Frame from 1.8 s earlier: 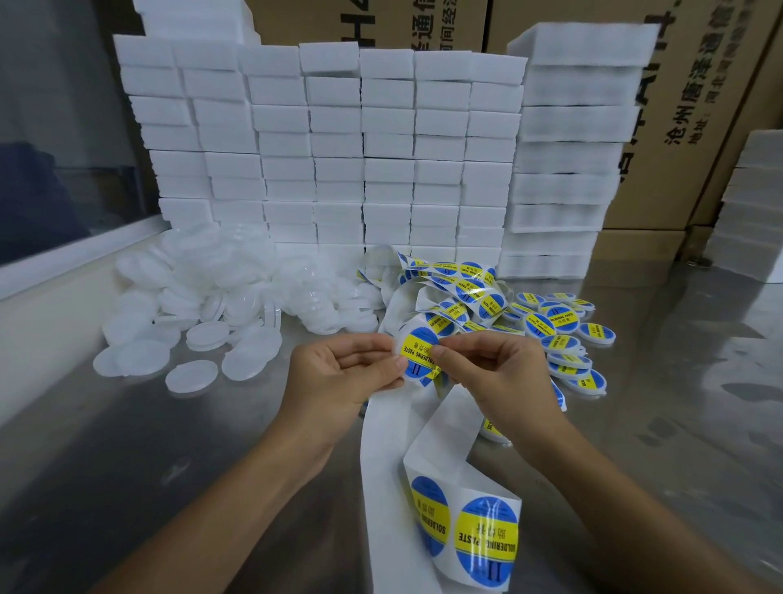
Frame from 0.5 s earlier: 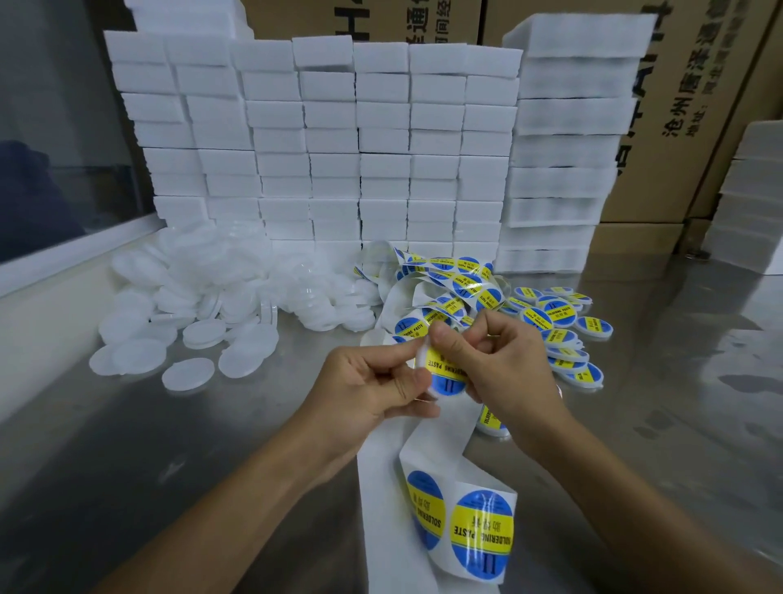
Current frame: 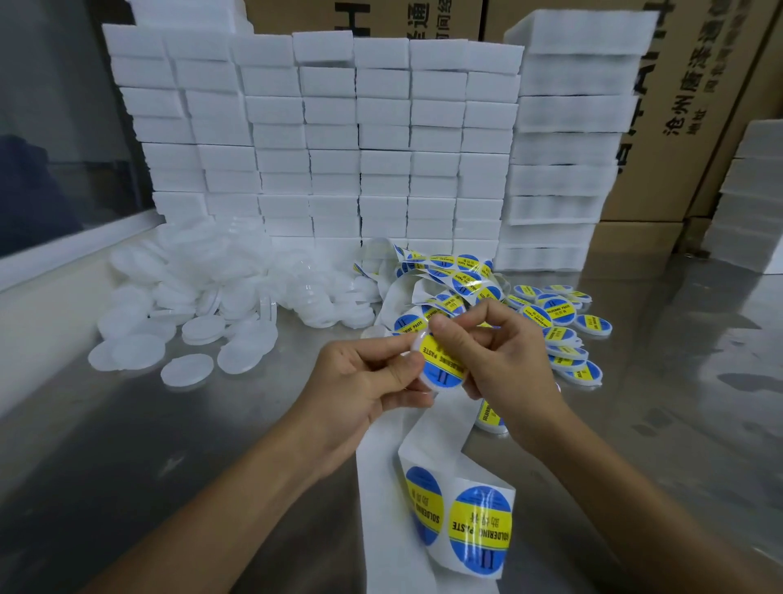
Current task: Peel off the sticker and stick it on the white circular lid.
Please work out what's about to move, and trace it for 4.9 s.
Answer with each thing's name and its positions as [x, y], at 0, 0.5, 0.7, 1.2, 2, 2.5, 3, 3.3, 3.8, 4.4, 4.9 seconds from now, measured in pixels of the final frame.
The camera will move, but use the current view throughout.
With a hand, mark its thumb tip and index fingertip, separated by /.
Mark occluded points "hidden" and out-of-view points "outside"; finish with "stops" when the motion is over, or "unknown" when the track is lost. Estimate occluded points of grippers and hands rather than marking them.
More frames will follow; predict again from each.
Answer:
white round lid with blue-yellow sticker: [440, 361] [423, 350] [415, 345] [444, 335] [560, 339] [556, 333] stops
blue-yellow round sticker: hidden hidden hidden hidden hidden hidden [442, 304] [414, 330] [410, 331] [442, 324] [475, 297]
long white sticker backing strip: [384, 456] [384, 456] [384, 456] [384, 456] [386, 435] [403, 426] [418, 421] [418, 430] [396, 433] [370, 433] [361, 432]
left hand: [417, 360]/[435, 342] [397, 343]/[416, 333] [388, 339]/[402, 333] [391, 334]/[391, 343] [372, 392]/[389, 346] [402, 395]/[433, 332] [407, 394]/[438, 359] [403, 363]/[409, 349] [401, 361]/[414, 356] [382, 371]/[394, 363] [267, 365]/[243, 354]
right hand: [436, 323]/[450, 337] [436, 330]/[432, 331] [415, 351]/[421, 322] [425, 362]/[437, 326] [553, 337]/[553, 327] [437, 318]/[418, 329] [439, 349]/[442, 286] [417, 366]/[408, 323] [416, 351]/[417, 351] [460, 332]/[466, 344] [492, 302]/[490, 299]

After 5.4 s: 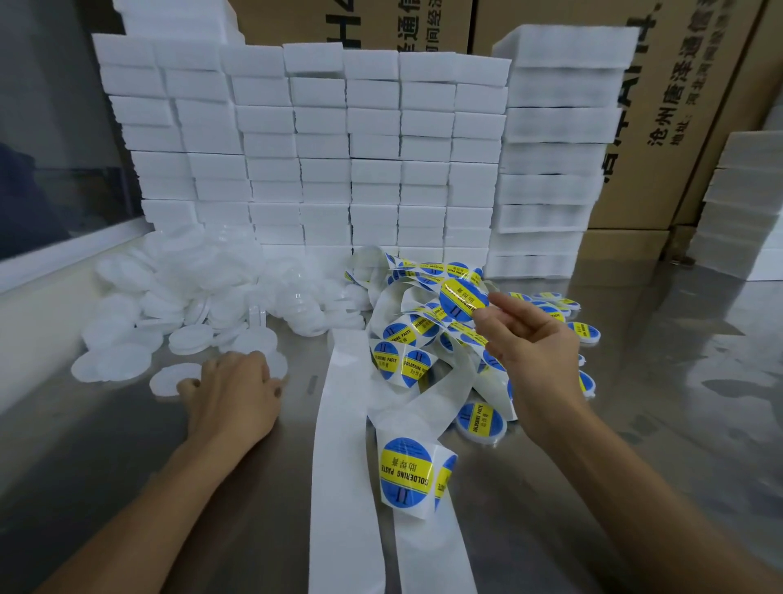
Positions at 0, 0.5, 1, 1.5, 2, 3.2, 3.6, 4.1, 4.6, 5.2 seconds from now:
white round lid: [268, 366] [321, 334] [395, 339] [381, 336] [391, 339] [401, 341] [409, 345] [420, 356] [411, 362] [419, 374]
blue-yellow round sticker: [464, 299] [452, 300] [424, 296] [427, 306] [398, 339] [403, 341] [411, 345] [421, 354] [410, 362] [418, 374]
left hand: [272, 372]/[263, 382] [300, 319]/[306, 325] [379, 353]/[369, 329] [365, 350]/[356, 335] [370, 351]/[363, 337] [397, 359]/[385, 325] [402, 357]/[402, 322] [413, 374]/[421, 339] [393, 368]/[404, 333] [397, 362]/[406, 347]
right hand: [475, 312]/[486, 295] [453, 318]/[459, 318] [406, 351]/[434, 316] [443, 315]/[433, 318] [418, 335]/[409, 345] [416, 339]/[430, 320] [427, 330]/[416, 345] [405, 338]/[436, 359] [414, 332]/[446, 362] [414, 340]/[436, 358]

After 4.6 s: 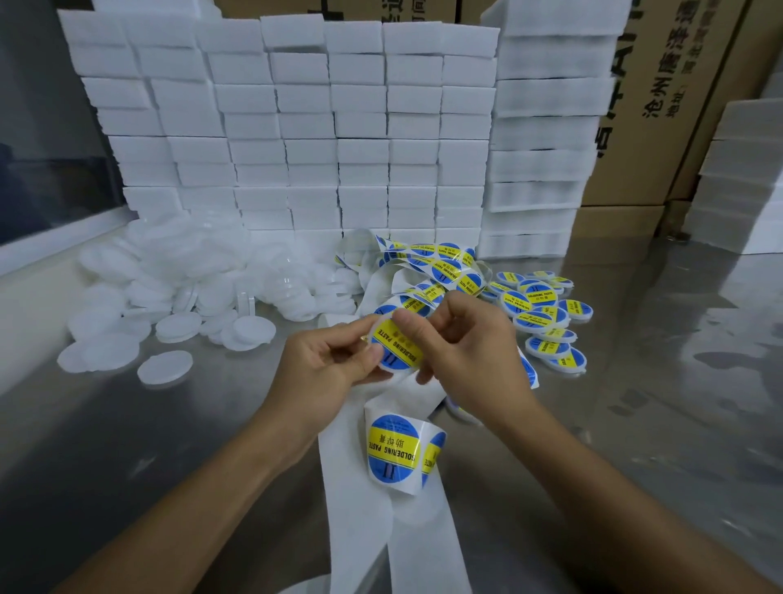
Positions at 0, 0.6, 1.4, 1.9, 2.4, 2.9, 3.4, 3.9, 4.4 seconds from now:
white round lid: [396, 340] [404, 352] hidden hidden [333, 393] stops
blue-yellow round sticker: [396, 340] [404, 352] hidden hidden [330, 392] stops
blue-yellow round sticker: hidden hidden hidden hidden hidden hidden hidden [392, 297] [371, 321]
long white sticker backing strip: [346, 453] [346, 453] [346, 453] [346, 453] [327, 441] [321, 435] [332, 430] [366, 425] [374, 423]
left hand: [380, 348]/[390, 312] [383, 341]/[393, 326] [378, 341]/[384, 342] [348, 344]/[355, 349] [317, 351]/[283, 330] [324, 341]/[325, 310] [359, 361]/[361, 300] [396, 375]/[371, 297] [369, 345]/[382, 331]
right hand: [399, 310]/[433, 340] [399, 318]/[423, 336] [381, 366]/[375, 346] [366, 457]/[368, 411] [375, 403]/[387, 396] [386, 404]/[389, 377] [406, 364]/[398, 356] [398, 348]/[393, 308] [394, 336]/[389, 316]

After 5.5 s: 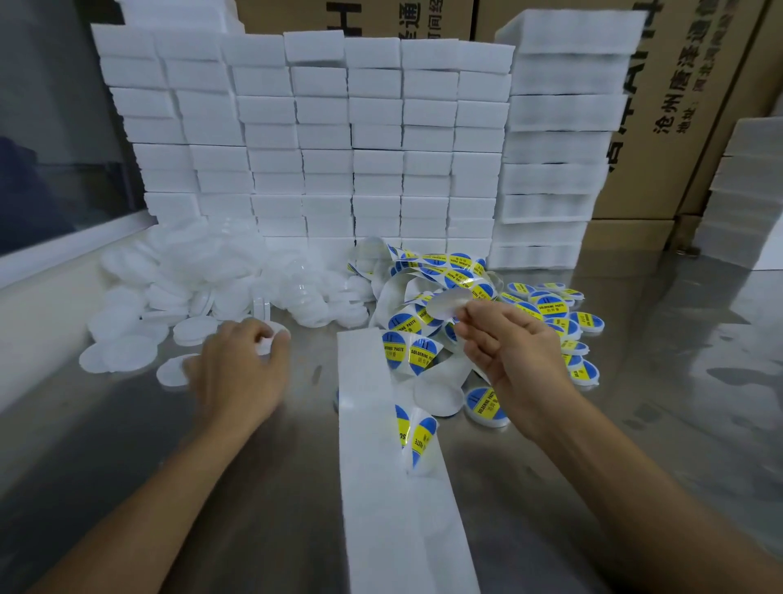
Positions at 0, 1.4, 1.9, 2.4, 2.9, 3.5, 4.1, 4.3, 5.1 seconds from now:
white round lid: [179, 371] [370, 304] [404, 326] [387, 325] [393, 325] [394, 328] [404, 327] [401, 323] [424, 352]
blue-yellow round sticker: [449, 304] [449, 292] [427, 294] [434, 289] [401, 322] [397, 327] [407, 326] [404, 321] [426, 352]
left hand: [282, 328]/[275, 341] [348, 312]/[346, 297] [388, 343]/[381, 325] [368, 340]/[368, 329] [375, 340]/[371, 327] [382, 341]/[375, 331] [393, 345]/[385, 327] [392, 341]/[391, 305] [415, 365]/[424, 330]
right hand: [467, 305]/[463, 305] [460, 306]/[458, 311] [425, 327]/[442, 309] [448, 301]/[448, 304] [424, 328]/[425, 322] [421, 334]/[425, 328] [419, 327]/[425, 315] [404, 332]/[410, 312] [425, 318]/[458, 349]

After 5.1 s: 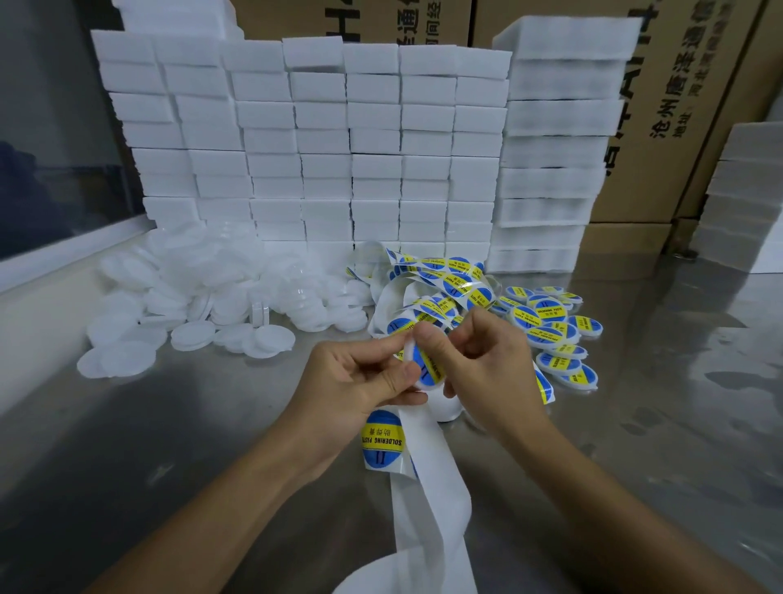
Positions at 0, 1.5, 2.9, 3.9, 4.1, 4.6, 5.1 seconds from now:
white round lid: [423, 359] [430, 368] [557, 339] [547, 340] stops
blue-yellow round sticker: [425, 359] [430, 368] [557, 339] [547, 339] stops
blue-yellow round sticker: hidden hidden hidden hidden hidden [422, 308] [456, 347]
long white sticker backing strip: [427, 448] [427, 448] [421, 444] [428, 421] [418, 414] [405, 433] [410, 440]
left hand: [414, 371]/[423, 336] [405, 368]/[408, 349] [379, 381]/[391, 381] [378, 356]/[367, 306] [386, 353]/[380, 330] [394, 399]/[420, 373] [377, 401]/[403, 365]
right hand: [424, 324]/[457, 355] [411, 341]/[405, 339] [548, 328]/[547, 328] [421, 403]/[392, 311] [397, 422]/[395, 298] [443, 335]/[433, 280] [470, 316]/[479, 275]

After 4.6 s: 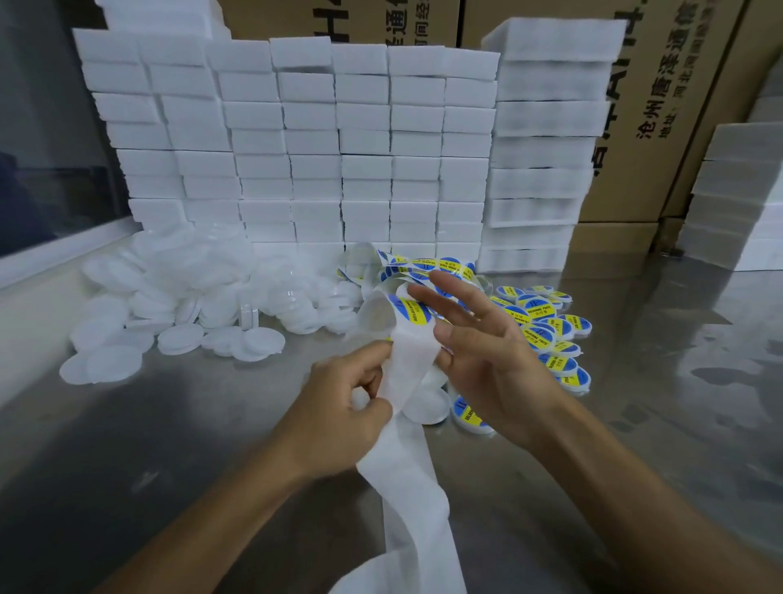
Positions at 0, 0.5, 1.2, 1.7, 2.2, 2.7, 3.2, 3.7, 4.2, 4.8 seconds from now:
white round lid: [263, 340] [263, 340] [263, 340] [263, 340] [263, 340] [263, 340] [262, 354] [260, 365] [287, 332] [350, 313]
blue-yellow round sticker: [411, 309] [444, 348] [415, 332] [384, 335] [379, 341] [386, 352] [458, 289] [451, 280] [445, 296] [444, 293]
long white sticker backing strip: [391, 435] [396, 443] [381, 439] [378, 445] [370, 451] [353, 449] [380, 444] stops
left hand: [383, 400]/[410, 373] [366, 403]/[392, 366] [385, 360]/[387, 382] [374, 359]/[384, 353] [378, 361]/[383, 379] [377, 363]/[377, 381] [289, 323]/[286, 352] [262, 367]/[254, 364] [259, 322]/[266, 328] [332, 326]/[333, 319]
right hand: [432, 336]/[422, 280] [458, 316]/[467, 275] [418, 337]/[421, 285] [385, 365]/[391, 314] [387, 357]/[395, 362] [407, 351]/[408, 360] [465, 306]/[465, 313] [462, 303]/[466, 291] [458, 310]/[465, 295] [450, 311]/[453, 312]

